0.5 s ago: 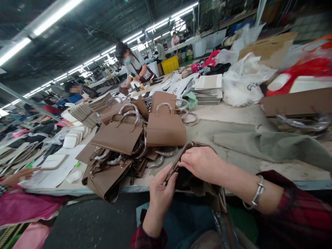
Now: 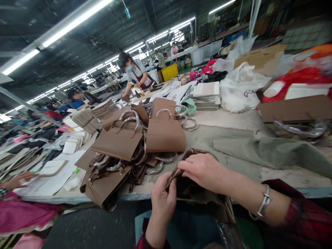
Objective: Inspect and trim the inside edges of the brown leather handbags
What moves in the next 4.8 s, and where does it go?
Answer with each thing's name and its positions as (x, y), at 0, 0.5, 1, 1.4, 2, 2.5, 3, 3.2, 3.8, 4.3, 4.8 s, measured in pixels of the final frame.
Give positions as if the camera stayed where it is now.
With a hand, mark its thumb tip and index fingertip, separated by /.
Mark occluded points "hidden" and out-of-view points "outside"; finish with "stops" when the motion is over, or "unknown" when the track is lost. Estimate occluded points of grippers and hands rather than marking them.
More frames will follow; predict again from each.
brown leather handbag: (201, 192) (203, 196) (203, 195) (204, 196) (204, 197) (202, 195) (200, 194) (204, 191) (201, 185) stops
right hand: (184, 172)/(183, 171) (184, 176)/(185, 178) (185, 174)/(187, 177) (185, 180)/(180, 179) (183, 175)/(186, 178) (182, 169)/(188, 170) (185, 169)/(188, 170) (191, 165)/(192, 169) (191, 160)/(189, 157) (191, 158)/(189, 157) (191, 156)/(192, 158)

